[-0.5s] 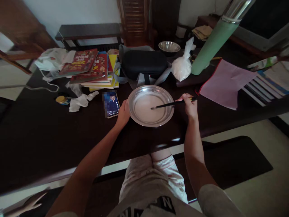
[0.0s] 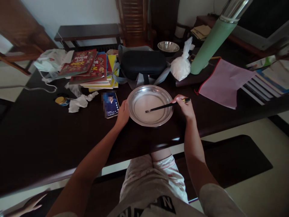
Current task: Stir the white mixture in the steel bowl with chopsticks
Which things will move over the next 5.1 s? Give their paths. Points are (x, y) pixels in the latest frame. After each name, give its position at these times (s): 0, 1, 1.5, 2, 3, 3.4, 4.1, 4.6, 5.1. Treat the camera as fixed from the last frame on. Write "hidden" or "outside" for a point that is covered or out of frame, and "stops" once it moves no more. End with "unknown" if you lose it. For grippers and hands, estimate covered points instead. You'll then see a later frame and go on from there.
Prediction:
pair of black chopsticks: (168, 105) (170, 106) (171, 103) (170, 106) (172, 105) (168, 105) (168, 104) (174, 103) (169, 105)

